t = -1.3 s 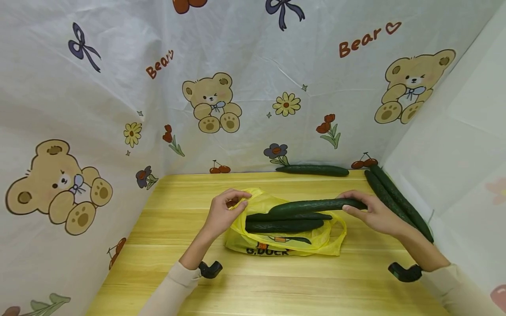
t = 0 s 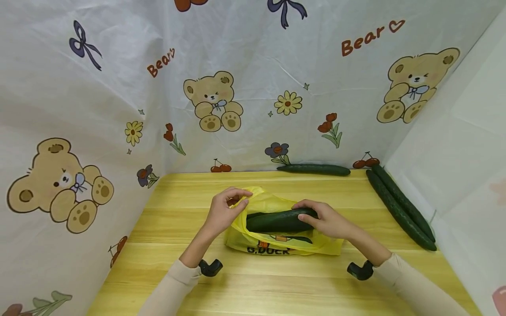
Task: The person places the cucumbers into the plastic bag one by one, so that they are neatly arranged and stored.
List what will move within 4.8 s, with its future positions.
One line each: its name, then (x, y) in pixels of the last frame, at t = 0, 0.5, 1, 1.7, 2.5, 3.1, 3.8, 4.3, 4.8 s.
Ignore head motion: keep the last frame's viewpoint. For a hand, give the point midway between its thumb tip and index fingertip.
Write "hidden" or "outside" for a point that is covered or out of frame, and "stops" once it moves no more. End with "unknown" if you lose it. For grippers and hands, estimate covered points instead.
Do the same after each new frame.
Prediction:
dark green cucumber: (397, 212) (397, 212) (397, 212) (397, 212) (397, 212) (397, 212) (398, 208) (402, 200) (404, 198)
right hand: (299, 213) (289, 220) (298, 217) (317, 215) (390, 218) (414, 223) (414, 224) (417, 212) (422, 206)

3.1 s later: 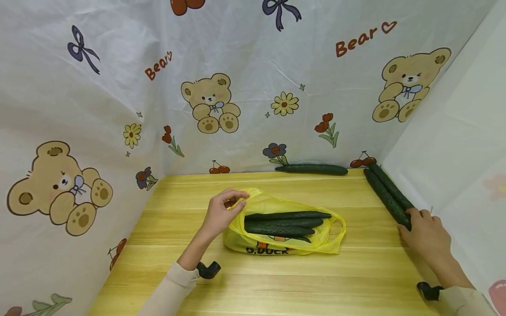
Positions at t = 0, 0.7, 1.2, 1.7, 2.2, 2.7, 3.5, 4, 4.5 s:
dark green cucumber: (393, 207) (392, 204) (395, 196) (397, 194) (397, 194) (399, 193) (399, 191) (399, 190) (396, 187)
right hand: (410, 220) (411, 221) (413, 210) (418, 204) (419, 201) (421, 200) stops

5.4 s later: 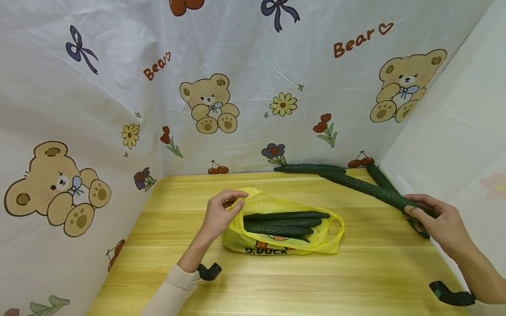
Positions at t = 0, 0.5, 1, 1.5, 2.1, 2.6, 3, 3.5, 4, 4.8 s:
dark green cucumber: (378, 192) (361, 202) (340, 213) (316, 212) (293, 211) (277, 210) stops
right hand: (409, 204) (395, 212) (375, 217) (349, 212) (320, 208) (300, 206) (290, 208) (299, 206) (306, 207) (367, 208)

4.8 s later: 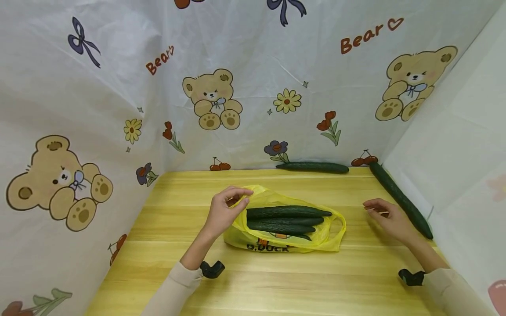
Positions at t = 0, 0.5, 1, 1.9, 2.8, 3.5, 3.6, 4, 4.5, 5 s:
dark green cucumber: (402, 199) (402, 199) (401, 199) (404, 193) (405, 188) (407, 189) (407, 189) (408, 191) (407, 192) (400, 195)
right hand: (371, 208) (406, 206) (416, 209) (421, 202) (422, 196) (426, 200) (427, 200) (429, 202) (429, 205) (426, 207)

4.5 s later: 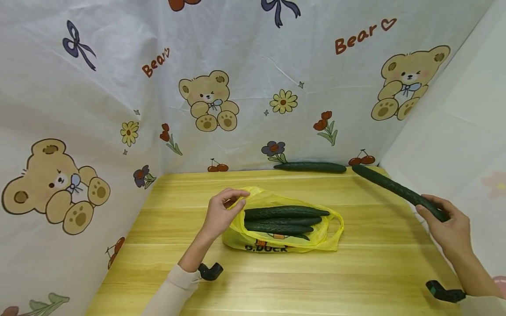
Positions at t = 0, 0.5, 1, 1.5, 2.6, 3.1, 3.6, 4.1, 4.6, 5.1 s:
dark green cucumber: (402, 190) (395, 193) (384, 193) (370, 200) (315, 211) (289, 211) (276, 212) (279, 216) stops
right hand: (425, 203) (422, 205) (413, 205) (403, 209) (347, 211) (316, 208) (295, 209) (301, 210) (307, 206) (325, 189)

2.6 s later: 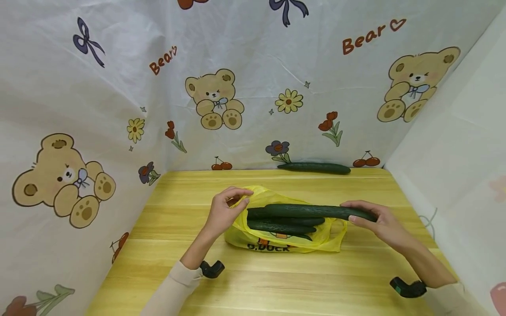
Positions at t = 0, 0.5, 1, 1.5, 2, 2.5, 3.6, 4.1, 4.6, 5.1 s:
dark green cucumber: (319, 212) (292, 211) (280, 212) (282, 216) stops
right hand: (351, 212) (320, 208) (299, 209) (305, 211) (311, 206) (329, 190) (347, 169) (343, 171) (340, 176) (338, 176)

